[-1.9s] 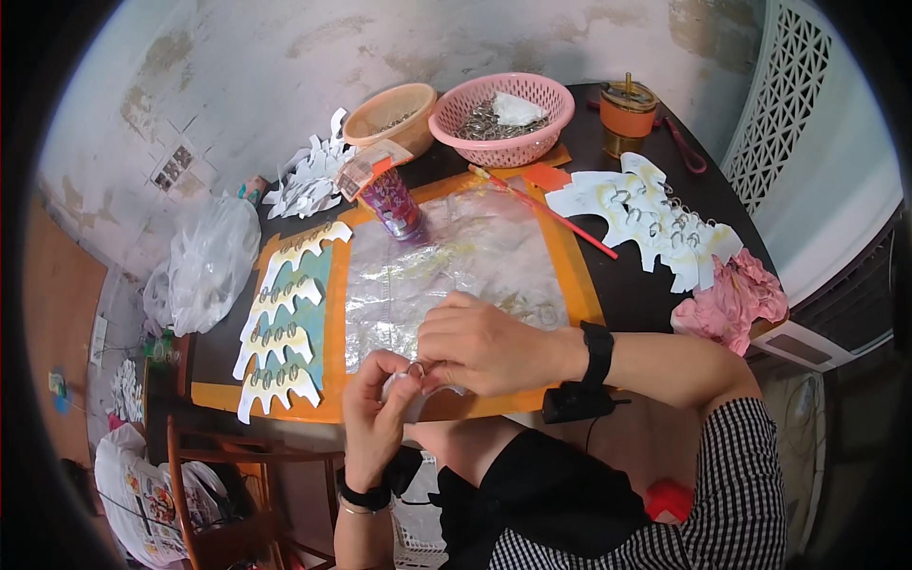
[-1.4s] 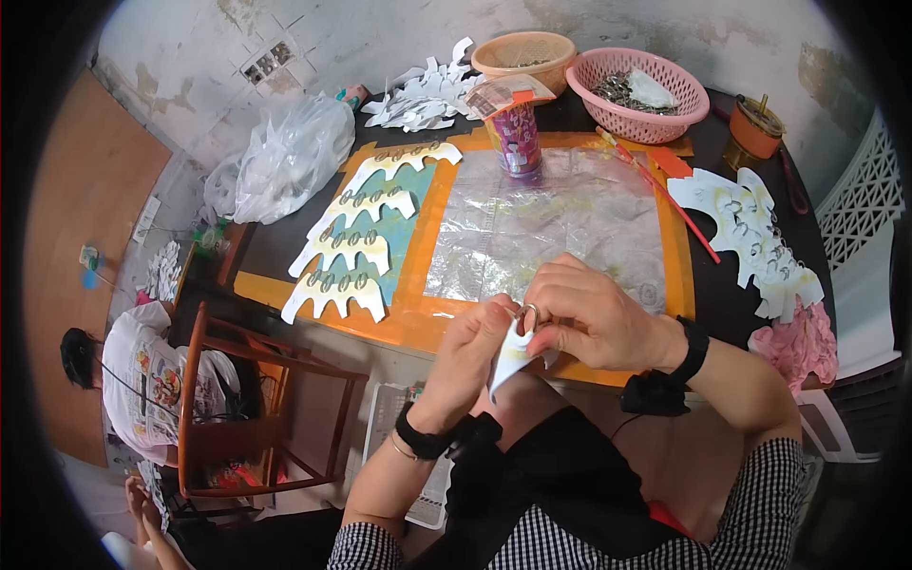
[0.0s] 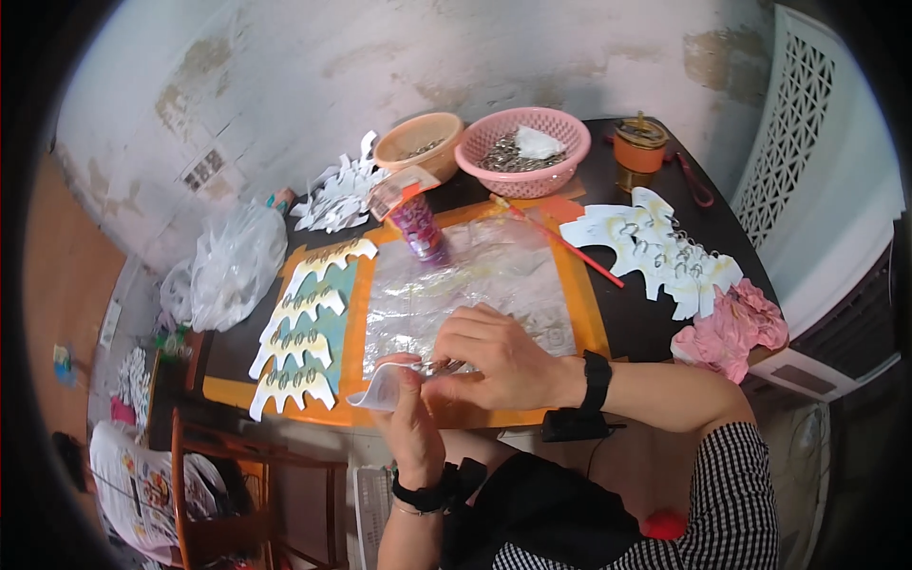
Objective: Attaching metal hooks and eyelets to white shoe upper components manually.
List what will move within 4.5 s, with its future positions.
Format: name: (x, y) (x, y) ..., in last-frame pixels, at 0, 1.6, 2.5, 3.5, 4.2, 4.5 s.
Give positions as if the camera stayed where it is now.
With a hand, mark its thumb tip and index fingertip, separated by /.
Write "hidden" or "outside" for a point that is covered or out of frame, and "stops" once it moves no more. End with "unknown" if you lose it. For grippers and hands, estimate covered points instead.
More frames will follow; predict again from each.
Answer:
white shoe upper piece with metal rings: (399, 379) (459, 367) (412, 370) (420, 356) (647, 236) (651, 250)
left hand: (405, 371)/(410, 361) (426, 345)/(451, 345) (373, 349)/(404, 355) (405, 366)/(407, 346) (459, 375)/(453, 350) (481, 371)/(468, 350)
right hand: (430, 386)/(446, 362) (447, 329)/(462, 357) (427, 385)/(436, 381) (443, 355)/(437, 352) (680, 231)/(685, 209) (784, 296)/(756, 289)

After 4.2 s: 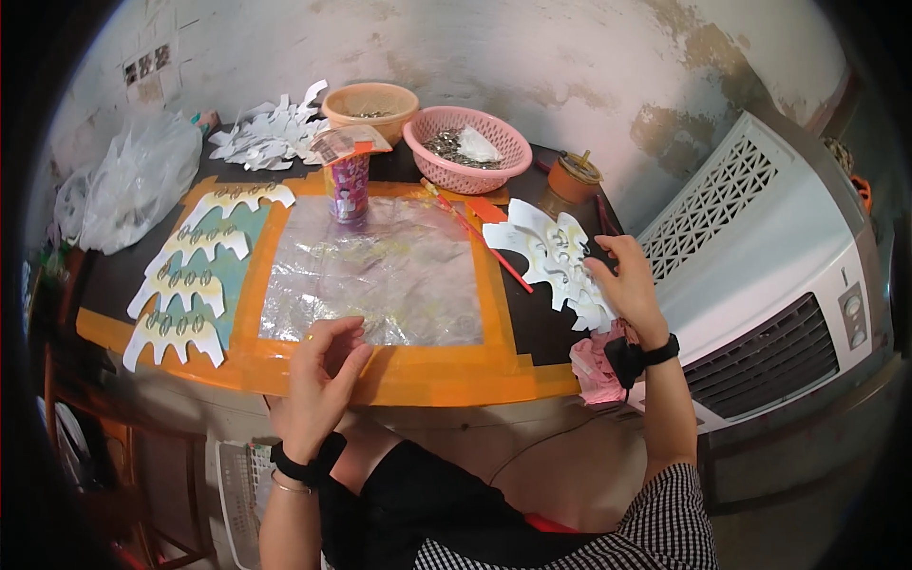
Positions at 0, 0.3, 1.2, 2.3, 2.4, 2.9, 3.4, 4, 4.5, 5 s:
white shoe upper piece with metal rings: (174, 332) (174, 332) (174, 332) (187, 324) (217, 322) (321, 343) (321, 346) (323, 365) (334, 379) (334, 376)
left hand: (360, 351)/(357, 324) (386, 350)/(375, 327) (242, 358)/(233, 333) (156, 330)/(156, 321) (176, 322)/(176, 311) (269, 355)/(248, 311) (341, 394)/(328, 362) (371, 415)/(372, 398) (383, 425)/(373, 412) (379, 427)/(360, 414)
right hand: (588, 259)/(596, 243) (679, 326)/(654, 316) unknown

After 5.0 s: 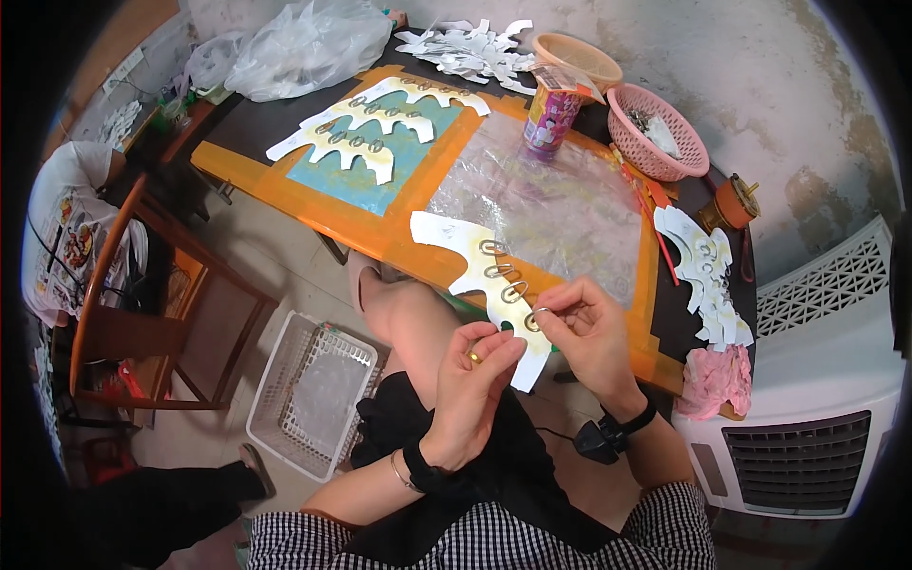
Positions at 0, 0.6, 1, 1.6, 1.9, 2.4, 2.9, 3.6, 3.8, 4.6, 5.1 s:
white shoe upper piece with metal rings: (493, 278) (490, 278) (490, 276) (495, 280) (501, 275) (521, 272) (515, 275) (489, 264) (491, 263) stops
left hand: (511, 344)/(493, 327) (517, 335)/(484, 311) (517, 340)/(472, 300) (526, 335)/(468, 285) (555, 344)/(508, 279) (449, 263)/(457, 232) (448, 276)/(450, 241) (547, 293)/(563, 259) (554, 294)/(562, 262) (551, 292)/(553, 283) (549, 293)/(550, 283)
right hand: (536, 317)/(546, 306) (532, 326)/(539, 316) (529, 327)/(535, 318) (536, 324)/(537, 314) (562, 296)/(565, 293) (576, 285)/(581, 283) (568, 284)/(577, 279) (561, 283)/(567, 277) (564, 284)/(571, 277) (575, 285)/(570, 269) (569, 288)/(564, 277)

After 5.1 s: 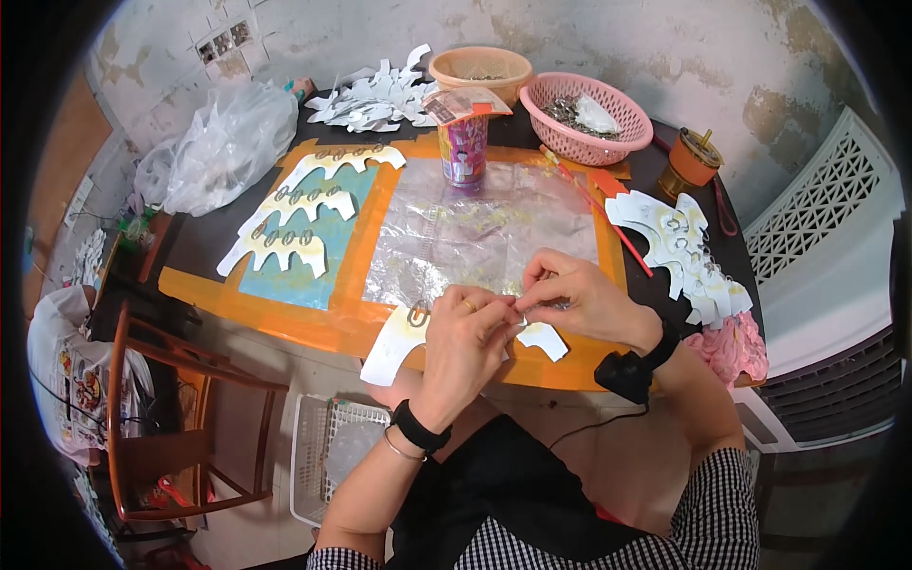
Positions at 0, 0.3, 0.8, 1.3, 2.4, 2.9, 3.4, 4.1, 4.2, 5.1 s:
white shoe upper piece with metal rings: (445, 321) (443, 321) (443, 323) (441, 325) (453, 328) (451, 325) (451, 326) (487, 332) stops
left hand: (513, 330)/(510, 321) (514, 329)/(511, 321) (512, 331)/(509, 326) (514, 334)/(509, 329) (516, 360)/(516, 337) (516, 361)/(524, 324) (520, 369)/(522, 332) (489, 332)/(506, 311) (492, 330)/(506, 313) (506, 334)/(509, 322)
right hand: (531, 320)/(522, 311) (529, 319)/(522, 311) (538, 320)/(534, 310) (551, 328)/(546, 318) (554, 338)/(549, 325) (553, 335)/(539, 325) (556, 329)/(533, 321) (558, 340)/(525, 341) (558, 341)/(526, 342) (560, 329)/(549, 329)

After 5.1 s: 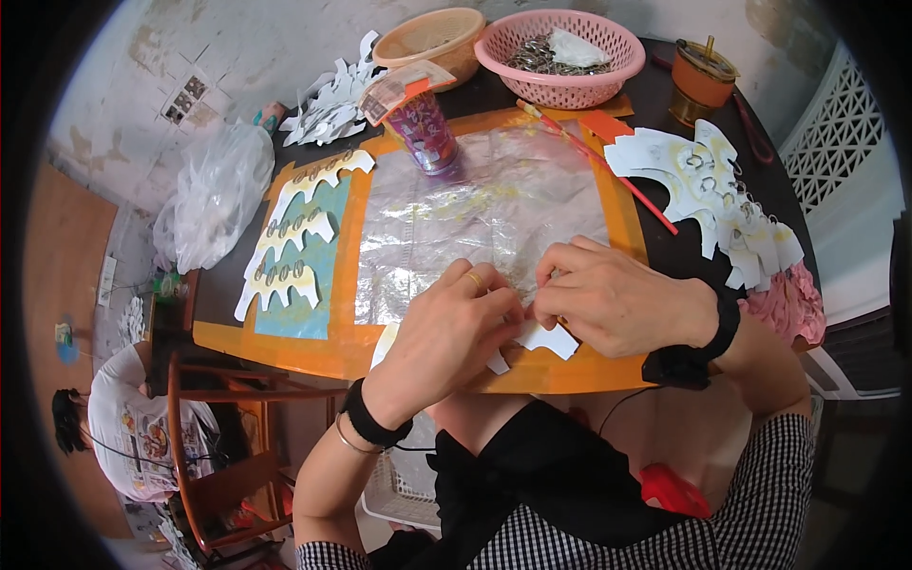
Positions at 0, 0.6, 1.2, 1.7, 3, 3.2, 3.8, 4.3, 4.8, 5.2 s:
left hand: (510, 332)/(510, 320) (494, 342)/(507, 322) (508, 327)/(507, 317) (504, 320)/(500, 311) (492, 318)/(491, 309) (496, 320)/(494, 310) (498, 314)/(486, 311) (501, 315)/(491, 309) (500, 309)/(497, 295) (502, 319)/(490, 309)
right hand: (569, 319)/(555, 323) (570, 321)/(534, 323) (566, 342)/(526, 340) (574, 329)/(543, 333) (563, 311)/(537, 305) (564, 310)/(538, 302) (557, 310)/(537, 312) (554, 323)/(524, 329) (556, 323)/(541, 327) (557, 322)/(542, 325)

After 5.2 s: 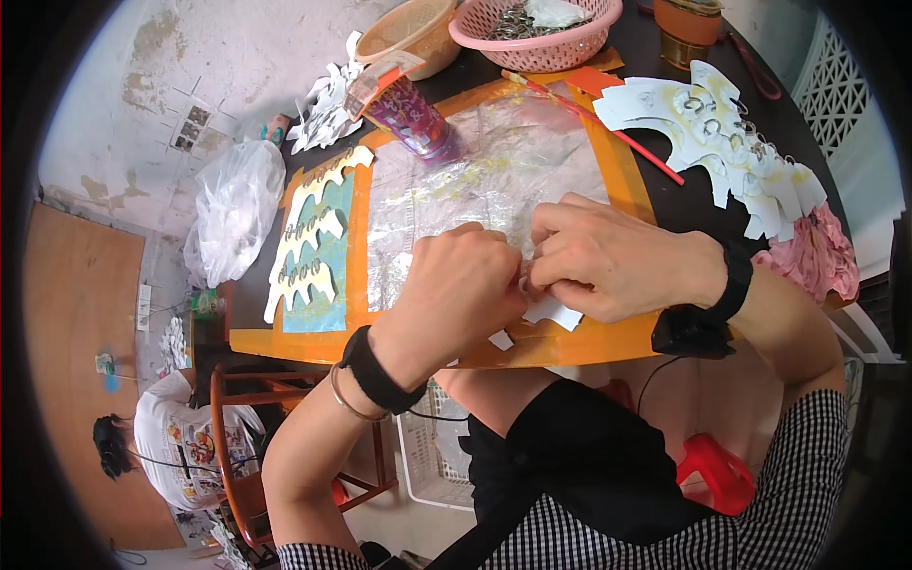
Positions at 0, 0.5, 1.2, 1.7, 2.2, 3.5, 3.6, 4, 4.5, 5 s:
white shoe upper piece with metal rings: (492, 313) (491, 311) (484, 306) (480, 313) (480, 321) (482, 316) (483, 315) (488, 317) (480, 316) (473, 329)
left hand: (509, 292)/(496, 283) (502, 290)/(493, 272) (508, 308)/(502, 276) (515, 328)/(501, 289) (505, 333)/(500, 289) (505, 312)/(469, 250) (511, 317)/(477, 250) (503, 326)/(492, 268) (510, 312)/(505, 296) (518, 328)/(501, 325)
right hand: (563, 291)/(548, 295) (559, 291)/(547, 297) (533, 288)/(528, 272) (532, 300)/(530, 290) (533, 312)/(528, 297) (525, 310)/(522, 291) (526, 308)/(524, 292) (530, 304)/(524, 286) (532, 300)/(533, 284) (526, 309)/(528, 294)

